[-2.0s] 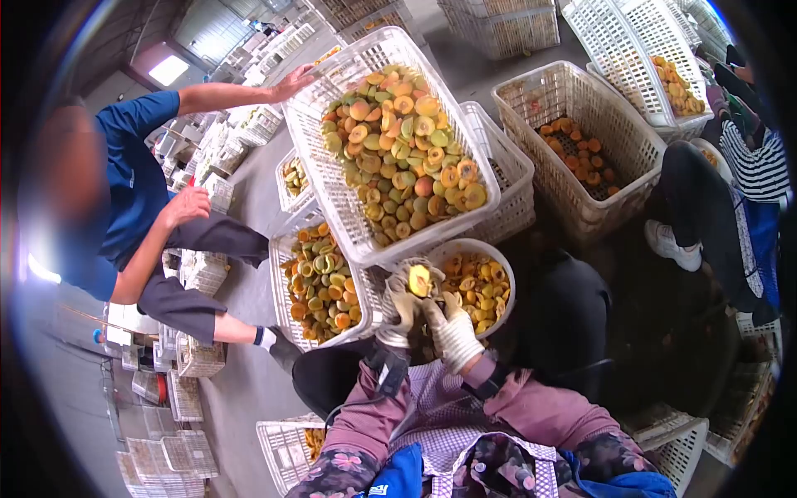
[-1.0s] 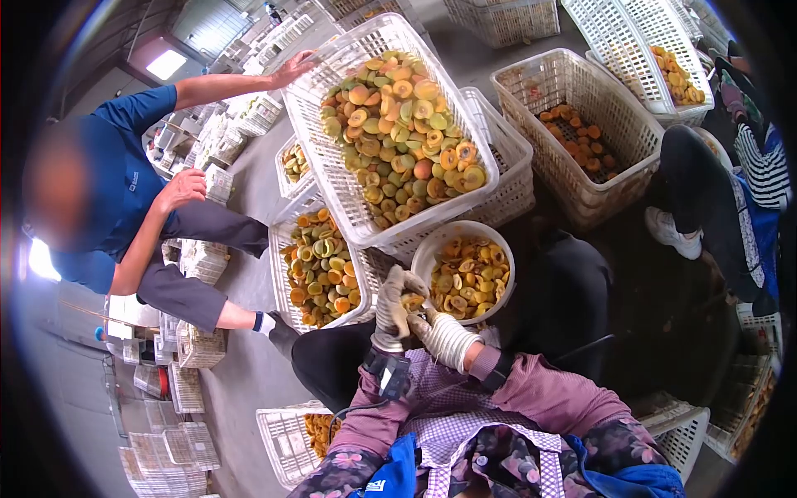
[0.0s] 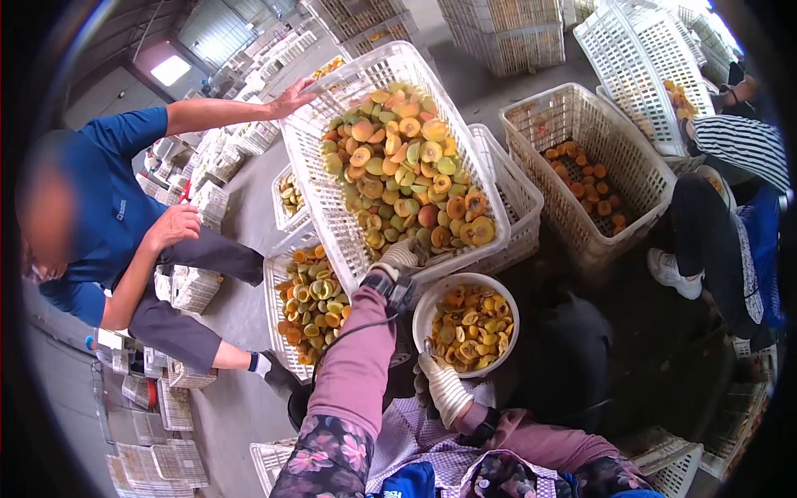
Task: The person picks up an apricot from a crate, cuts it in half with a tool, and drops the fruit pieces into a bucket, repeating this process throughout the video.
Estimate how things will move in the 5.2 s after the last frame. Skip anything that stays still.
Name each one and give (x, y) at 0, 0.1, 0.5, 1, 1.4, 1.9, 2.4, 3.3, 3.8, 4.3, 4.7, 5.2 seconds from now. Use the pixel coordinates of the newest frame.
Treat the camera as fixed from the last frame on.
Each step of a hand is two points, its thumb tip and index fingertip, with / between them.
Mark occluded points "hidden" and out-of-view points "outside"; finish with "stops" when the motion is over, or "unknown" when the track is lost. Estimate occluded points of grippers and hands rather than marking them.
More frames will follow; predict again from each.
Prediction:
small metal pitting knife: (427, 347) (437, 340) (430, 358) (422, 371) (416, 379) (405, 393) (435, 335) (426, 367) (427, 392) (432, 347) (431, 354) (447, 335)
yellow-green apricot half: hidden hidden (415, 357) (412, 374) (411, 385) (349, 338) hidden hidden hidden hidden hidden hidden
left hand: (424, 255)/(422, 243) (427, 260)/(428, 250) (393, 341)/(422, 342) (384, 347)/(414, 360) (387, 357)/(414, 376) (321, 329)/(330, 325) (375, 243)/(362, 221) (396, 349)/(417, 353) (417, 363)/(426, 356) (406, 254)/(406, 253) (404, 265)/(401, 262) (418, 319)/(434, 319)
right hand: (426, 350)/(420, 369) (437, 344)/(430, 358) (425, 372)/(434, 361) (417, 388)/(426, 369) (411, 391)/(416, 381) (407, 402)/(416, 395) (430, 344)/(427, 351) (425, 370)/(420, 366) (413, 395)/(414, 402) (433, 354)/(427, 375) (427, 360)/(423, 377) (437, 352)/(438, 345)

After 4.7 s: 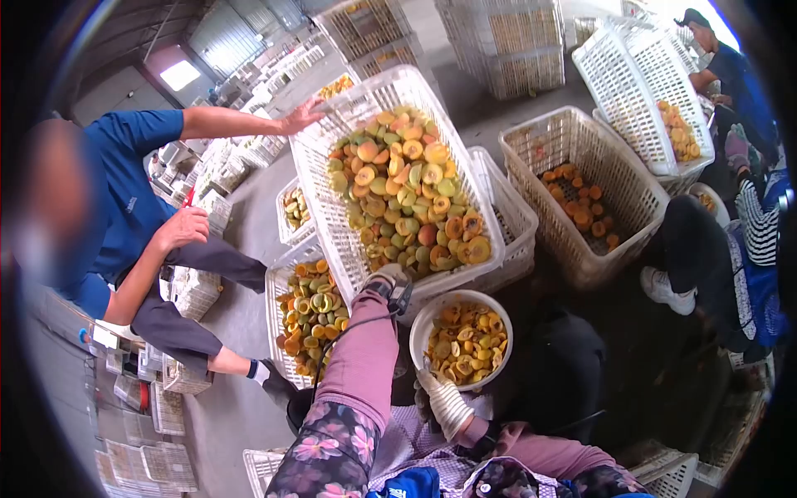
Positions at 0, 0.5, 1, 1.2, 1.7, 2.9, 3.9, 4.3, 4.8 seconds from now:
small metal pitting knife: (427, 364) (442, 346) (426, 372) (424, 373) (418, 380) (435, 363) (434, 364) (432, 359) (418, 377)
green-skinned orange apricot half: hidden (430, 343) (414, 370) (411, 372) (408, 377) (361, 276) hidden hidden hidden
yellow-green apricot half: hidden hidden hidden hidden hidden hidden (424, 360) (422, 363) (410, 376)
left hand: (403, 281)/(400, 278) (415, 330)/(431, 330) (390, 353)/(415, 356) (384, 351)/(415, 359) (391, 361)/(412, 368) (349, 274)/(360, 267) (407, 351)/(426, 348) (398, 352)/(417, 351) (393, 357)/(413, 365)
right hand: (423, 369)/(419, 386) (433, 363)/(433, 357) (418, 386)/(431, 377) (418, 389)/(430, 379) (411, 394)/(410, 389) (436, 364)/(429, 384) (424, 378)/(435, 370) (424, 379)/(436, 365) (413, 395)/(414, 381)

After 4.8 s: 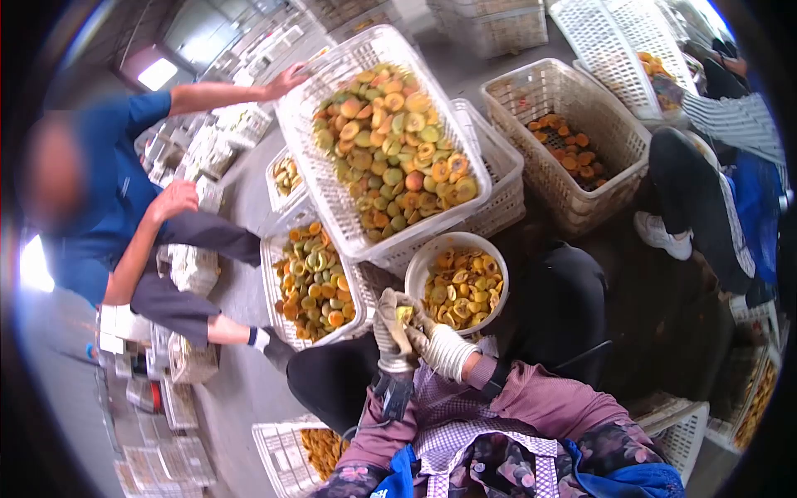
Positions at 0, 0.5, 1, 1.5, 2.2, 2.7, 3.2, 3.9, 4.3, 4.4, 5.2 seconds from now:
small metal pitting knife: (413, 316) (409, 317) (403, 317) (429, 286) (426, 307) (420, 316) (405, 317) (418, 302) (429, 296) (427, 300) (417, 323)
yellow-green apricot half: (405, 314) (410, 311) (377, 282) hidden hidden hidden hidden hidden hidden hidden hidden
orange apricot half: hidden hidden hidden hidden (412, 304) (413, 308) (310, 268) hidden hidden hidden hidden
yellow-green apricot half: hidden hidden hidden hidden hidden hidden hidden hidden (417, 287) (415, 296) (408, 314)
left hand: (386, 293)/(408, 303) (403, 294)/(413, 303) (343, 275)/(362, 271) (415, 198)/(409, 190) (395, 293)/(407, 294) (390, 297)/(406, 298) (351, 272)/(350, 261) (404, 209)/(407, 204) (408, 276)/(423, 278) (403, 286)/(417, 287) (407, 308)/(412, 305)
right hand: (410, 334)/(410, 322) (412, 330)/(420, 311) (404, 321)/(404, 344) (427, 289)/(422, 311) (418, 319)/(433, 310) (410, 329)/(409, 325) (409, 320)/(407, 345) (415, 307)/(414, 325) (419, 308)/(426, 302) (417, 314)/(424, 304) (409, 332)/(407, 330)

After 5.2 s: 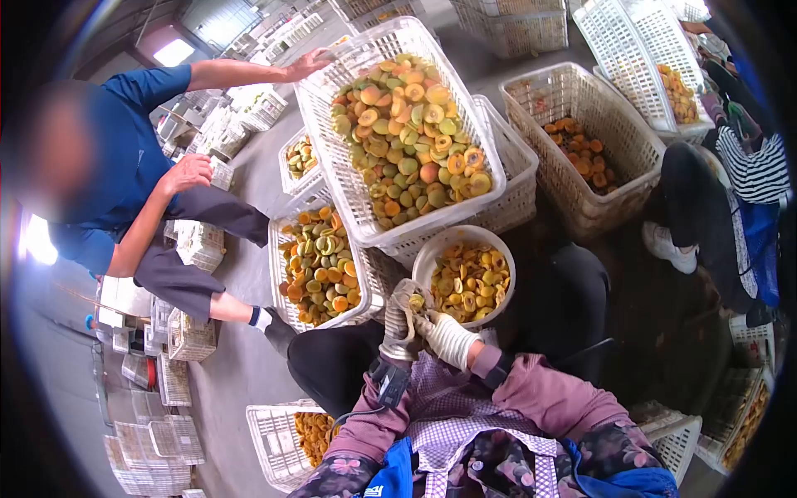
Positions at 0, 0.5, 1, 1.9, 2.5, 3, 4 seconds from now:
small metal pitting knife: (423, 311) (411, 313) (440, 277) (421, 298) (423, 300) (439, 292) (436, 290)
yellow-green apricot half: (416, 301) (357, 268) hidden hidden hidden hidden hidden
left hand: (416, 295)/(421, 293) (334, 275)/(355, 267) (401, 220)/(395, 212) (442, 178)/(449, 160) (434, 186)/(428, 182) (408, 268)/(422, 271) (373, 207)/(379, 202)
right hand: (415, 320)/(413, 318) (414, 315)/(413, 338) (435, 281)/(429, 300) (425, 299)/(422, 317) (432, 298)/(429, 309) (425, 306)/(432, 300) (435, 295)/(430, 318)

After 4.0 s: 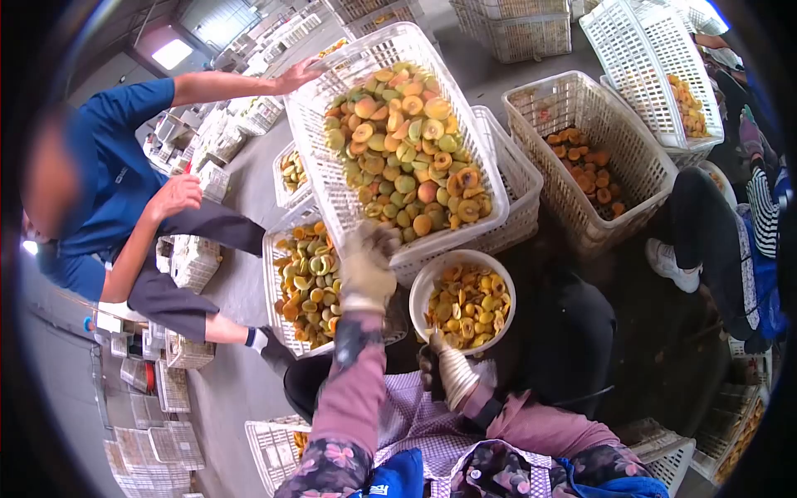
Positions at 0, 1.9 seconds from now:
small metal pitting knife: (433, 327) (416, 353)
left hand: (368, 238)/(374, 232) (343, 288)/(356, 295)
right hand: (432, 332)/(426, 356) (422, 353)/(415, 377)

